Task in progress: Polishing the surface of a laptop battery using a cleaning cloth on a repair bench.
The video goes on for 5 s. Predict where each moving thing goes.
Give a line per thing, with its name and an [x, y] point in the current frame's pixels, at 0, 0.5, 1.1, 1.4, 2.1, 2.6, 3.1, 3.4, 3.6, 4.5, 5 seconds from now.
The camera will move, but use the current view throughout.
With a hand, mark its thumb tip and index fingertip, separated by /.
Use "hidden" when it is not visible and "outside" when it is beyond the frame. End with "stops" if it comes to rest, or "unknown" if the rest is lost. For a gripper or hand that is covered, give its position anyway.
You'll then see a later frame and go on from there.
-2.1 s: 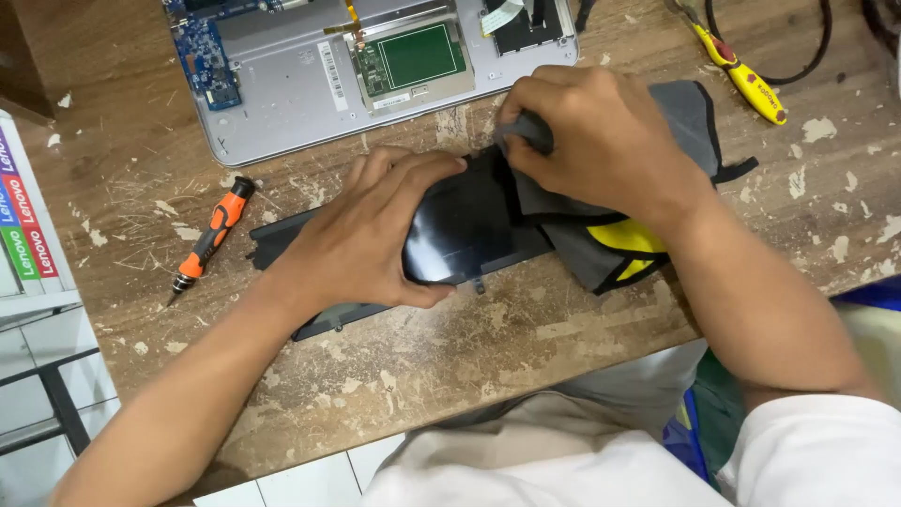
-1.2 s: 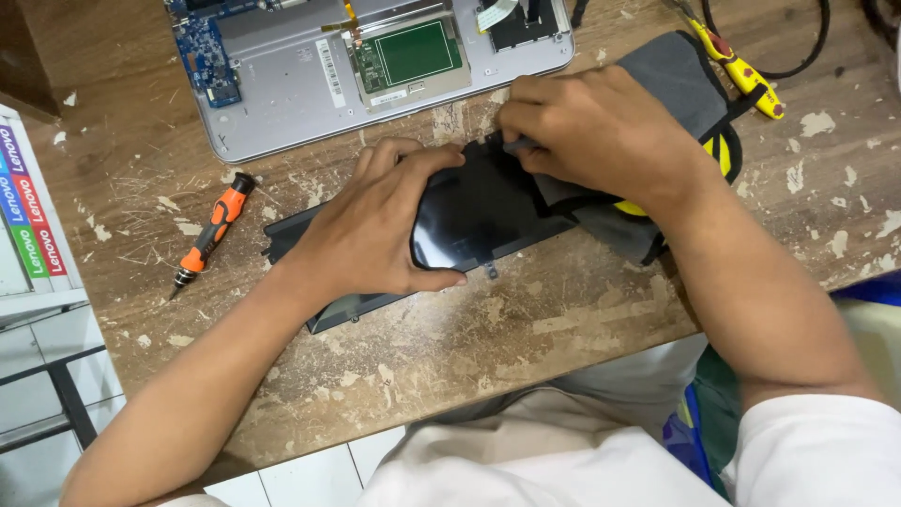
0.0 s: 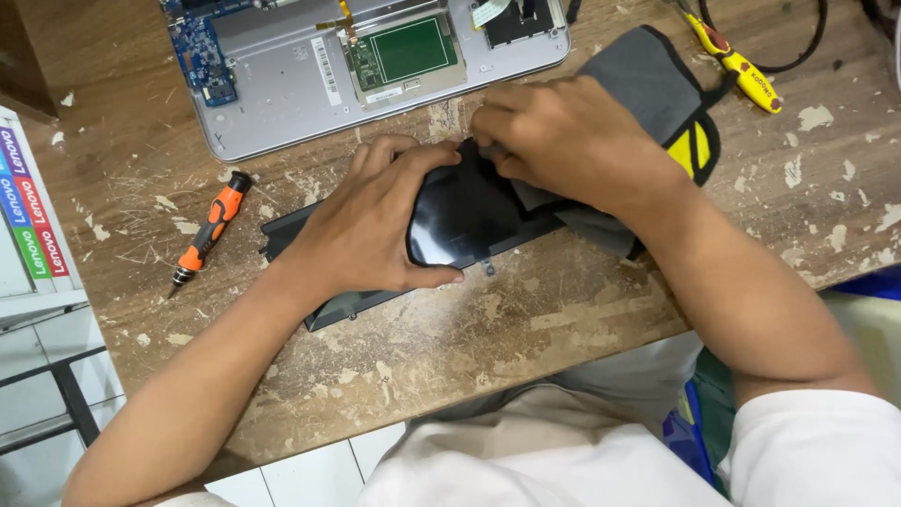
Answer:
gray and yellow cleaning cloth: [625, 146] [612, 147] [612, 151] [618, 149] [624, 150] [604, 152] [607, 152] [605, 149] [606, 154] [603, 146] [628, 150]
right hand: [511, 161]/[501, 141] [490, 157]/[484, 143] [491, 155]/[488, 142] [497, 154]/[497, 140] [512, 155]/[510, 141] [493, 170]/[488, 150] [496, 169]/[492, 148] [485, 170]/[485, 149] [494, 173]/[485, 145] [488, 171]/[480, 145] [516, 161]/[515, 145]

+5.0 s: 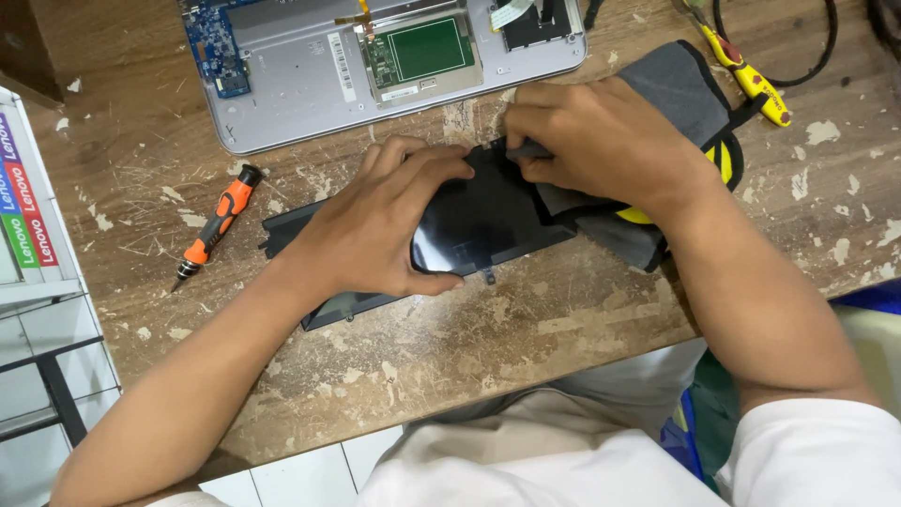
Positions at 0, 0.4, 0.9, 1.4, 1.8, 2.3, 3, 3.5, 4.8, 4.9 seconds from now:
gray and yellow cleaning cloth: [642, 158] [637, 158] [630, 154] [635, 164] [636, 167] [647, 163] [644, 167] [644, 160] [642, 176] [643, 176]
right hand: [529, 164]/[529, 148] [522, 166]/[518, 150] [510, 169]/[509, 146] [515, 167]/[516, 149] [519, 167]/[521, 151] [540, 161]/[537, 144] [534, 175]/[531, 160] [529, 156]/[535, 144] [532, 182]/[528, 167] [533, 182]/[528, 164]

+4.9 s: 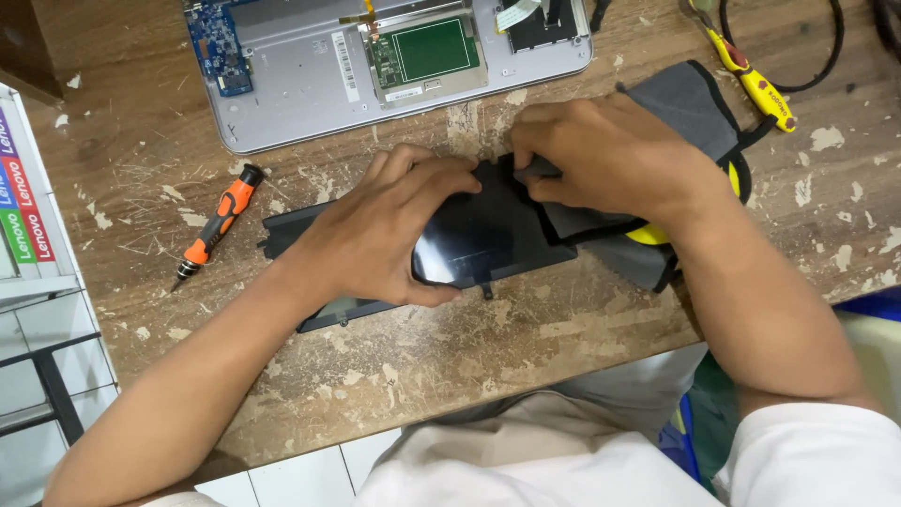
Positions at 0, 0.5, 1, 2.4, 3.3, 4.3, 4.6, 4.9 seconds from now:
gray and yellow cleaning cloth: [648, 180] [649, 184] [640, 191] [642, 193] [636, 195] [635, 190] [634, 190] [641, 195]
right hand: [537, 184]/[532, 167] [537, 185]/[534, 173] [528, 196]/[520, 186] [532, 182]/[530, 164] [525, 190]/[523, 174] [522, 180]/[520, 166] [521, 180]/[519, 166] [535, 184]/[534, 171]

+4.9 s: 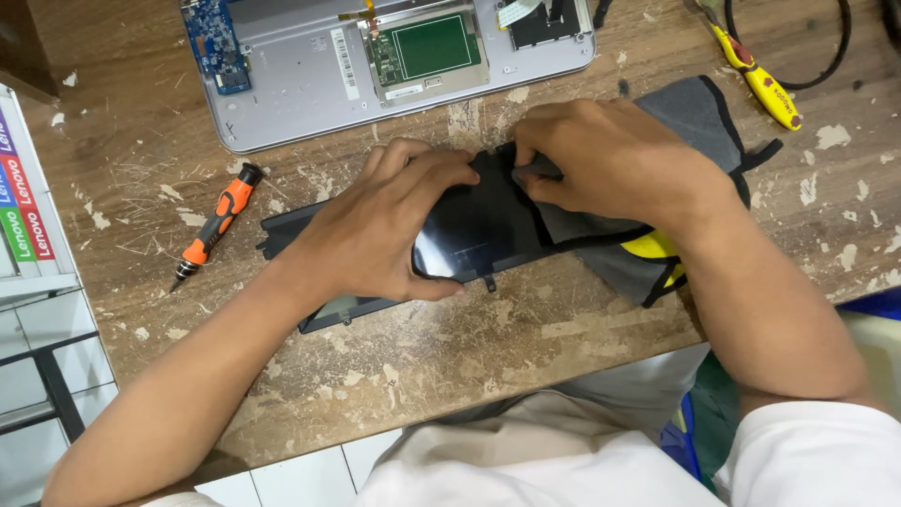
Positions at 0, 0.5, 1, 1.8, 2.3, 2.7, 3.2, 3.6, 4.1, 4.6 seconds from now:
gray and yellow cleaning cloth: [645, 193] [634, 186] [633, 186] [630, 181] [629, 183] [622, 176] [619, 173] [632, 171] [637, 169] [667, 173]
right hand: [536, 182]/[536, 168] [516, 179]/[514, 161] [520, 174]/[518, 160] [513, 179]/[509, 161] [513, 180]/[507, 160] [501, 176]/[498, 160] [499, 176]/[499, 162] [514, 181]/[510, 161] [519, 177]/[516, 159] [557, 159]/[564, 146]

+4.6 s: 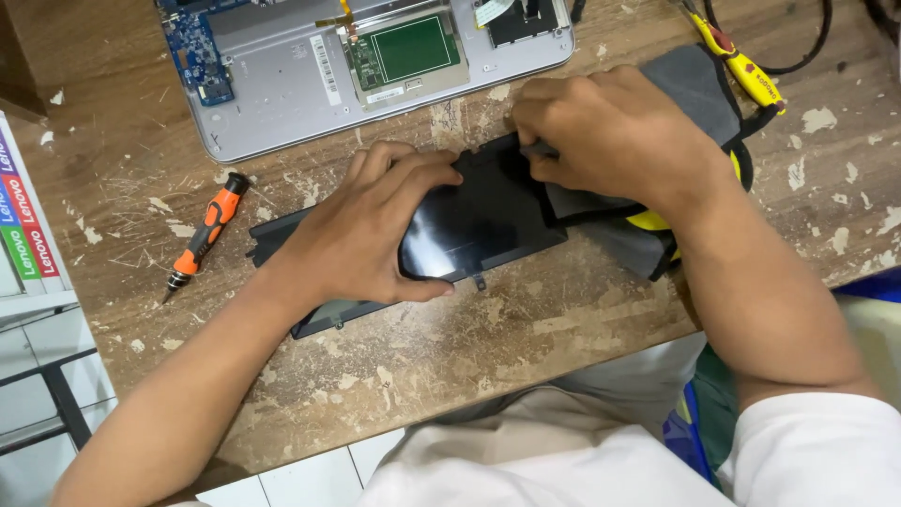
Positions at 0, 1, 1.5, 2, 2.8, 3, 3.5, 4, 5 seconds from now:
gray and yellow cleaning cloth: [649, 165] [639, 175] [595, 174] [580, 175] [539, 206] [537, 227] [506, 242] [494, 257] [450, 275]
black laptop battery: [417, 235] [415, 241] [431, 243] [423, 249] [401, 258] [398, 262] [394, 263] [380, 269] [395, 261]
left hand: [450, 299]/[456, 180] [447, 299]/[455, 178] [478, 294]/[458, 163] [424, 216]/[426, 130] [360, 193]/[411, 133] [340, 198]/[408, 130] [297, 165]/[374, 119] [299, 180]/[373, 124] [231, 121]/[357, 115]
right hand: [540, 156]/[546, 142] [527, 169]/[523, 159] [483, 178]/[472, 155] [466, 178]/[466, 163] [427, 247]/[418, 240] [415, 228]/[414, 209] [391, 234]/[406, 230] [387, 220]/[400, 233] [337, 287]/[336, 306]

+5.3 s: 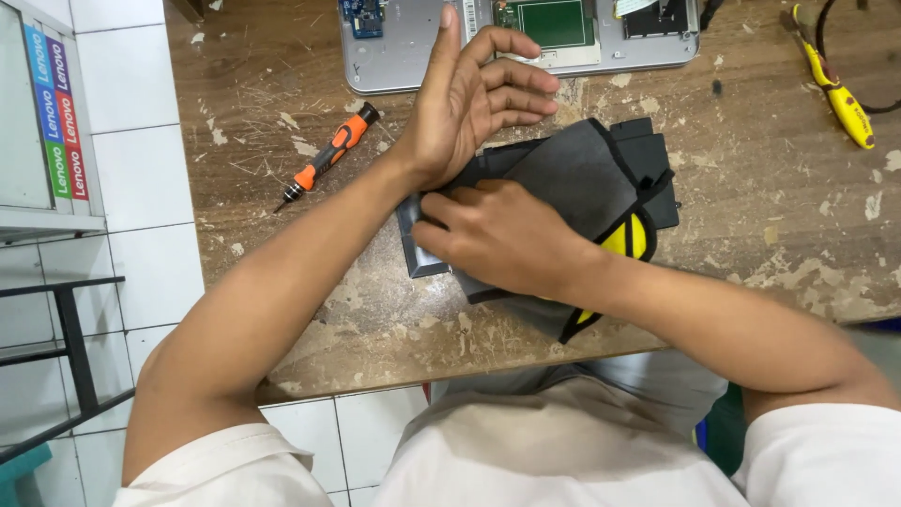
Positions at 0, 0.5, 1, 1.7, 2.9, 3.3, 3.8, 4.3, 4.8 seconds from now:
gray and yellow cleaning cloth: [563, 225] [612, 194] [562, 197] [535, 198] [535, 219] [532, 211] [528, 213] [548, 219] [571, 212]
black laptop battery: [536, 197] [529, 201] [515, 193] [526, 190] [522, 202] [517, 202] [518, 202] [526, 201] [530, 203]
left hand: [447, 21]/[536, 58] [445, 13]/[528, 86] [436, 19]/[530, 100] [459, 26]/[529, 101] [458, 19]/[532, 90] [448, 18]/[529, 88] [453, 25]/[529, 89] [466, 38]/[528, 90] [466, 36]/[531, 92]
right hand: [449, 227]/[445, 236] [518, 168]/[532, 158] [444, 174]/[442, 161] [421, 233]/[415, 223] [429, 208]/[417, 221] [423, 207]/[424, 226] [427, 222]/[422, 234] [442, 229]/[442, 240] [452, 224]/[458, 233]

